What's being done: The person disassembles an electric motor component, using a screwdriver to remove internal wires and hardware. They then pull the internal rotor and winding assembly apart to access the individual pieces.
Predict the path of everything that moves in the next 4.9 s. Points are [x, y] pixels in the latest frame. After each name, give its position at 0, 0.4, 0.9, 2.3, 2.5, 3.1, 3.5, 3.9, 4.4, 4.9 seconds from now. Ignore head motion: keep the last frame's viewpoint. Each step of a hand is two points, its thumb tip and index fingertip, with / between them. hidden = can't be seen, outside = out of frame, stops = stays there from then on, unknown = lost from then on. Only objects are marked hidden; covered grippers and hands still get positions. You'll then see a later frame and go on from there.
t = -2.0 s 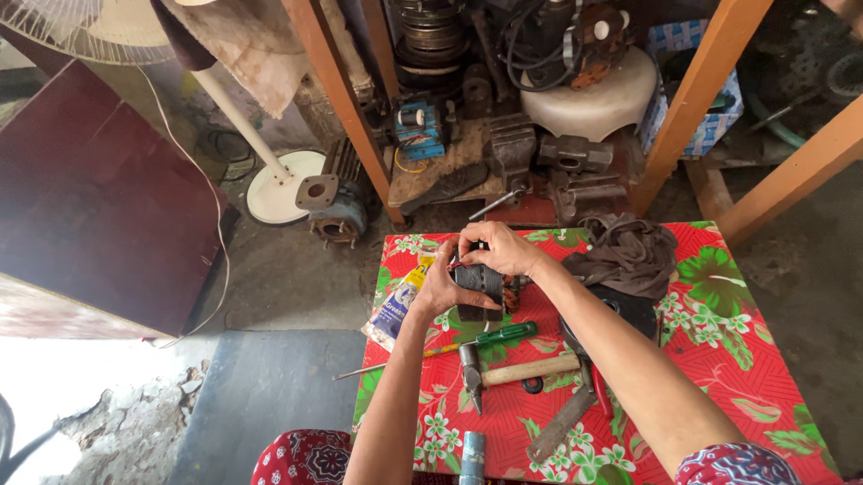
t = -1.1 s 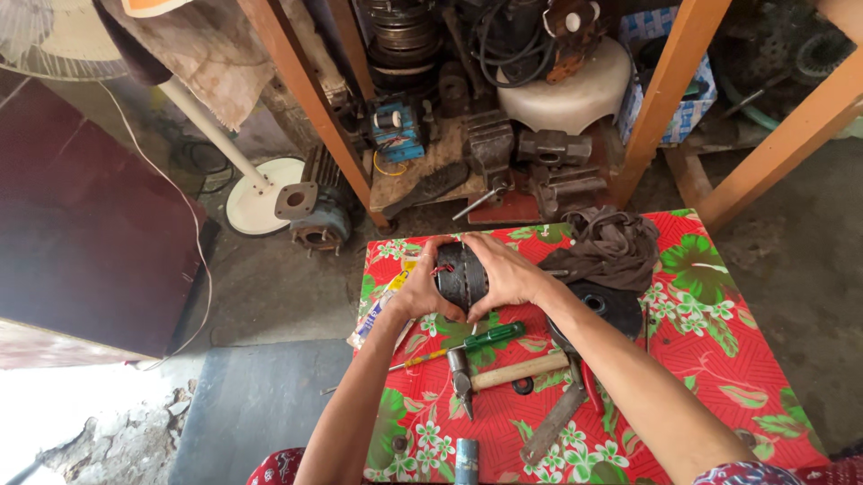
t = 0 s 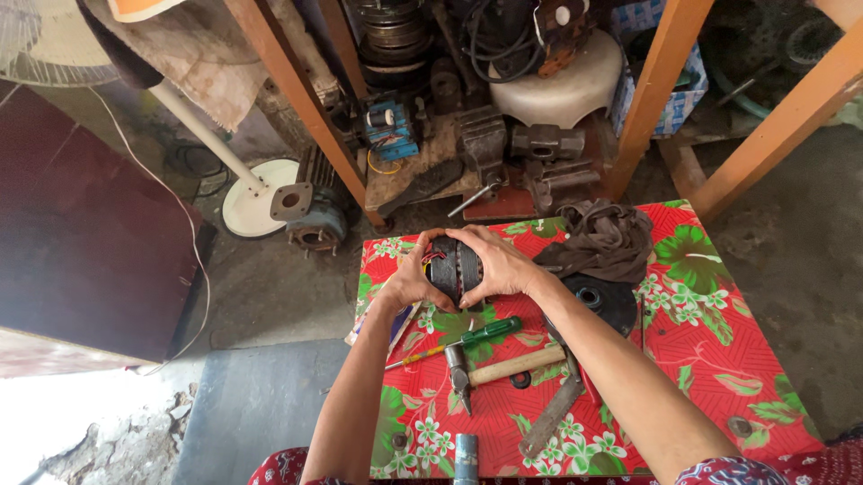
left hand: [452, 309]/[447, 234] [455, 309]/[445, 233] [458, 310]/[443, 233] [457, 306]/[439, 229] stops
right hand: [467, 307]/[450, 231] [467, 306]/[449, 229] [445, 261]/[441, 250] [435, 249]/[441, 245] [435, 245]/[439, 241] [437, 257]/[438, 246] [433, 241]/[440, 237] [433, 250]/[439, 245] [446, 265]/[437, 243] [434, 251]/[441, 243]

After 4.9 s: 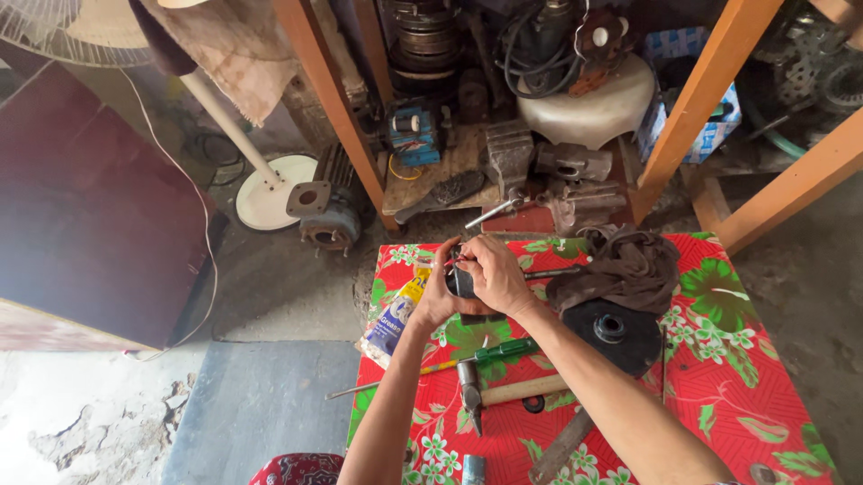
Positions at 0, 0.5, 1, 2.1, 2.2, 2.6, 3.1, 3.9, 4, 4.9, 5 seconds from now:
left hand: [487, 311]/[460, 238] [485, 310]/[457, 238] [474, 313]/[457, 239] [464, 309]/[468, 234] [467, 311]/[472, 230] [473, 316]/[469, 235] [482, 307]/[461, 242] [499, 300]/[468, 266] [497, 297]/[463, 266] [507, 314]/[460, 269] [505, 315]/[458, 272]
right hand: [461, 262]/[468, 255] [456, 257]/[466, 253] [491, 324]/[478, 243] [484, 322]/[494, 238] [484, 323]/[495, 238] [483, 331]/[492, 237] [465, 280]/[466, 264] [464, 264]/[470, 259] [465, 269]/[471, 261] [471, 290]/[470, 279] [470, 280]/[469, 270]

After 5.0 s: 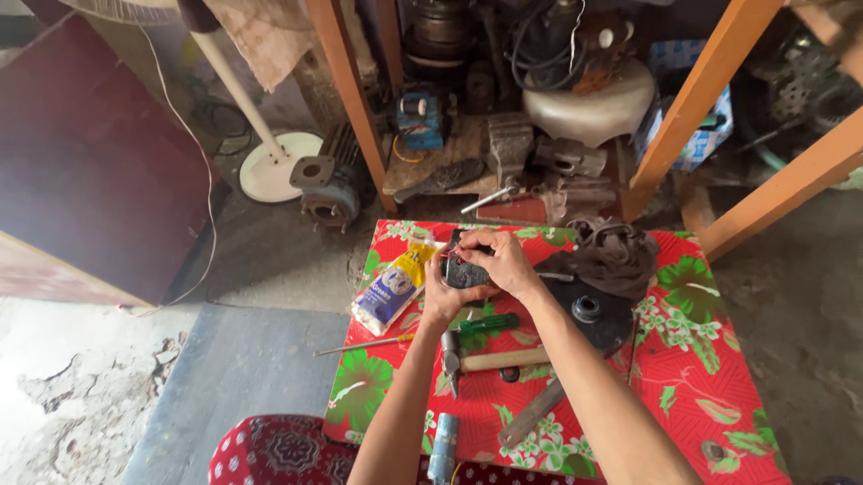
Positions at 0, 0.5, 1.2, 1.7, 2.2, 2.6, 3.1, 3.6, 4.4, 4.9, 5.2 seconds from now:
black electric motor with copper windings and shaft: [465, 268] [464, 264] [464, 261] [463, 261] [468, 264] [473, 265] [472, 263] [471, 257] [474, 261] stops
left hand: [491, 292]/[450, 250] [491, 287]/[444, 248] [489, 285]/[448, 249] [490, 283]/[452, 246] [492, 282]/[451, 247] [493, 299]/[448, 245] [465, 267]/[447, 237] [467, 289]/[452, 246] [485, 285]/[457, 232] [473, 268]/[459, 259] [464, 257]/[463, 244]
right hand: [461, 256]/[461, 247] [461, 241]/[466, 238] [459, 232]/[465, 232] [458, 234]/[462, 232] [460, 251]/[463, 248] [470, 280]/[466, 234] [479, 308]/[487, 220] [473, 298]/[488, 224] [479, 309]/[488, 224] [480, 304]/[491, 223] [480, 299]/[491, 220]

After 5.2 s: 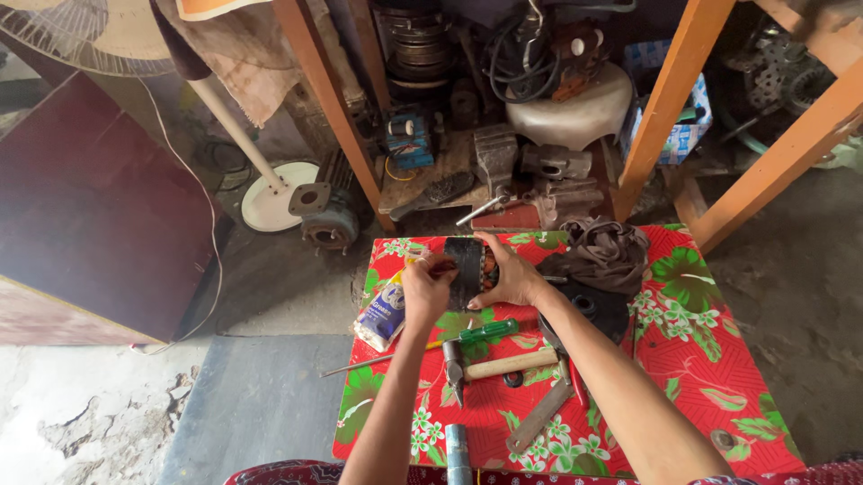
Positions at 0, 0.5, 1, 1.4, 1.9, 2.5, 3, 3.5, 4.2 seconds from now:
left hand: [454, 271]/[451, 258] [451, 256]/[446, 237] [466, 263]/[432, 233] [467, 279]/[467, 245] [463, 298]/[460, 232] [466, 295]/[453, 227] [474, 304]/[454, 231] [467, 300]/[450, 232] [465, 298]/[452, 231]
right hand: [472, 310]/[477, 232] [477, 291]/[478, 233] [474, 290]/[477, 225] [476, 289]/[479, 224] [482, 289]/[480, 234] [486, 297]/[489, 220] [496, 316]/[503, 244] [453, 267]/[449, 243] [456, 266]/[457, 256]

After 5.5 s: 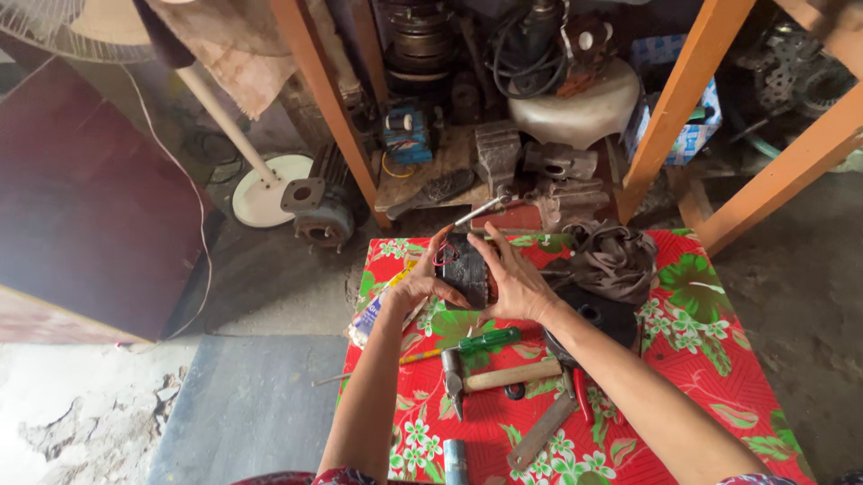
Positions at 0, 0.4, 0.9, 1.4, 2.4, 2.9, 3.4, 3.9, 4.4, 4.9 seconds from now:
left hand: [456, 307]/[451, 227] [461, 309]/[454, 232] [468, 312]/[453, 228] [466, 272]/[451, 255] [458, 266]/[453, 253] [466, 285]/[431, 240] [491, 290]/[454, 248] [477, 293]/[449, 243] [459, 296]/[447, 247] [467, 279]/[437, 246]
right hand: [474, 325]/[474, 233] [476, 317]/[473, 238] [477, 317]/[475, 237] [476, 313]/[475, 234] [477, 314]/[474, 234] [477, 314]/[476, 233] [478, 310]/[482, 228] [509, 286]/[506, 222] [489, 223]/[469, 224] [488, 219]/[478, 237]

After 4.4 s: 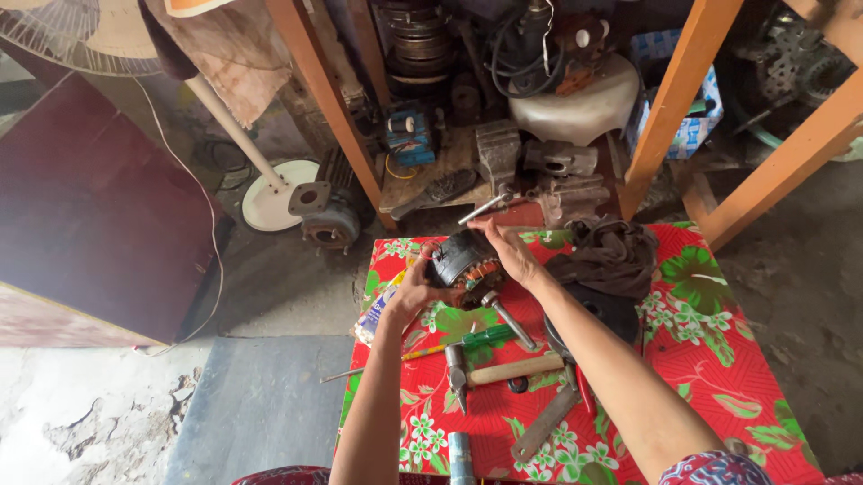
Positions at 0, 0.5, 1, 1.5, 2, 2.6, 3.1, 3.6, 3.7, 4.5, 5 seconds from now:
black round motor end cover: [593, 323] [593, 323] [593, 323] [593, 323] [593, 323] [571, 327] [561, 321] [587, 326] [578, 330] [541, 323] [545, 306]
left hand: [460, 296]/[448, 247] [466, 278]/[437, 247] [466, 270]/[444, 247] [463, 260]/[443, 248] [458, 263]/[428, 253] [465, 259]/[433, 261] [466, 258]/[429, 255] [471, 256]/[433, 249] [472, 255]/[434, 248] [479, 249]/[432, 254] [483, 247]/[435, 250]
right hand: [488, 223]/[469, 225] [487, 219]/[478, 237] [489, 215]/[482, 235] [494, 207]/[484, 213] [529, 342]/[569, 276] [537, 333]/[582, 272] [572, 317]/[581, 261] [595, 324]/[613, 271] [574, 331]/[603, 278] [510, 344]/[570, 291] [517, 334]/[573, 278]

